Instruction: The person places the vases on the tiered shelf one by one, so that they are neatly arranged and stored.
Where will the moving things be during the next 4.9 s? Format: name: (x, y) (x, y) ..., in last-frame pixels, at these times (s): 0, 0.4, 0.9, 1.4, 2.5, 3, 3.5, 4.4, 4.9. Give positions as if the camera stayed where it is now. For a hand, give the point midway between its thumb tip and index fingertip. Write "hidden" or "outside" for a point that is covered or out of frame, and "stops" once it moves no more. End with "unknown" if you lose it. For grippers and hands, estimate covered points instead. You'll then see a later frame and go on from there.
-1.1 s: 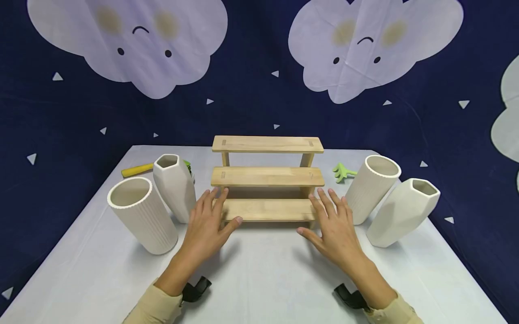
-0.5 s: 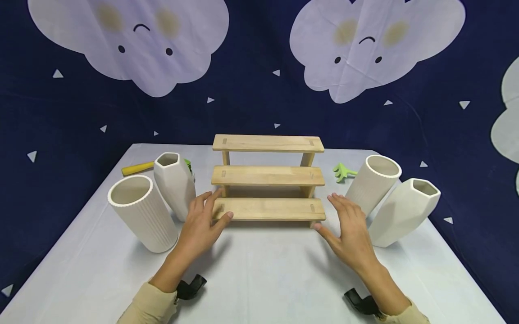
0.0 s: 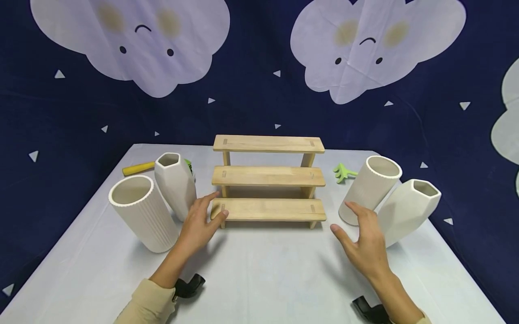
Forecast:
right hand: (340, 214) (351, 216) (363, 221) (374, 226) (423, 227) (407, 219) (402, 217) (395, 222) (397, 222)

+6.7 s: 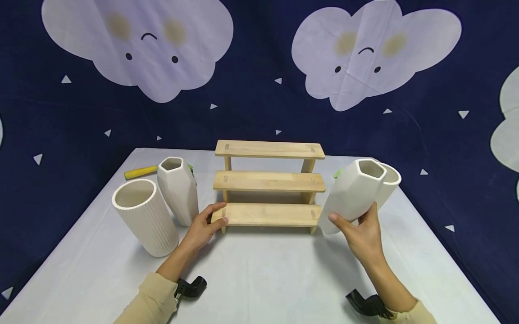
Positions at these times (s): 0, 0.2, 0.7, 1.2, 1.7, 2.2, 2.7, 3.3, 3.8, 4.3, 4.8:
white faceted vase: (352, 196) (345, 194) (331, 187) (319, 182) (315, 183) (310, 182) (310, 181) (310, 181) (303, 181) stops
right hand: (344, 204) (338, 201) (326, 195) (315, 191) (312, 192) (308, 192) (307, 191) (307, 190) (301, 190) (301, 191) (314, 193)

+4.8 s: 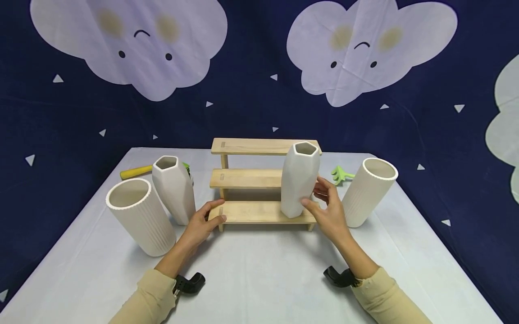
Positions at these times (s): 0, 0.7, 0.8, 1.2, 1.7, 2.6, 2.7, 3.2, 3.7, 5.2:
left hand: (225, 209) (225, 209) (225, 209) (225, 209) (225, 209) (224, 210) (224, 210) (217, 212) (210, 220) (168, 247)
right hand: (311, 190) (318, 197) (317, 198) (315, 203) (312, 207) stops

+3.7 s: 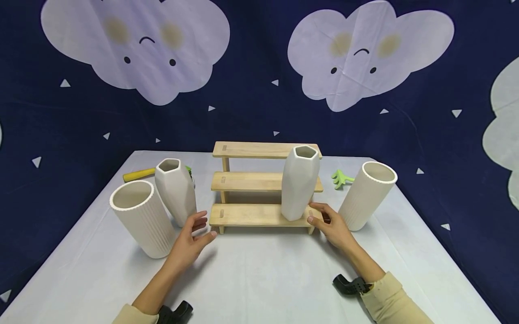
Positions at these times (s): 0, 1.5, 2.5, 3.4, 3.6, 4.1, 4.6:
left hand: (211, 222) (170, 248) (138, 245) (146, 229) (148, 228) stops

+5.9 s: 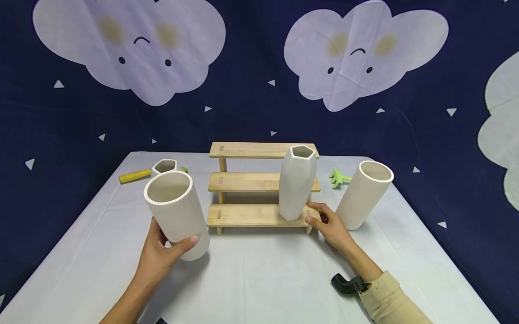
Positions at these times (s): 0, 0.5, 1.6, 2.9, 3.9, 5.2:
white ribbed cylindrical vase: (178, 216) (204, 205) (231, 187) (236, 185) stops
left hand: (186, 222) (210, 211) (233, 193) (238, 191) (232, 191) (204, 203)

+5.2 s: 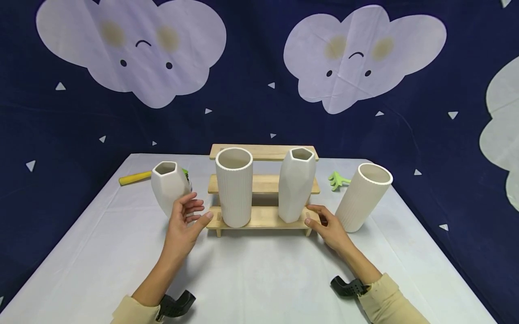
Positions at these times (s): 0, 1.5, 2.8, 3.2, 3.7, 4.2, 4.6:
left hand: (203, 204) (162, 209) (170, 202) (173, 202) stops

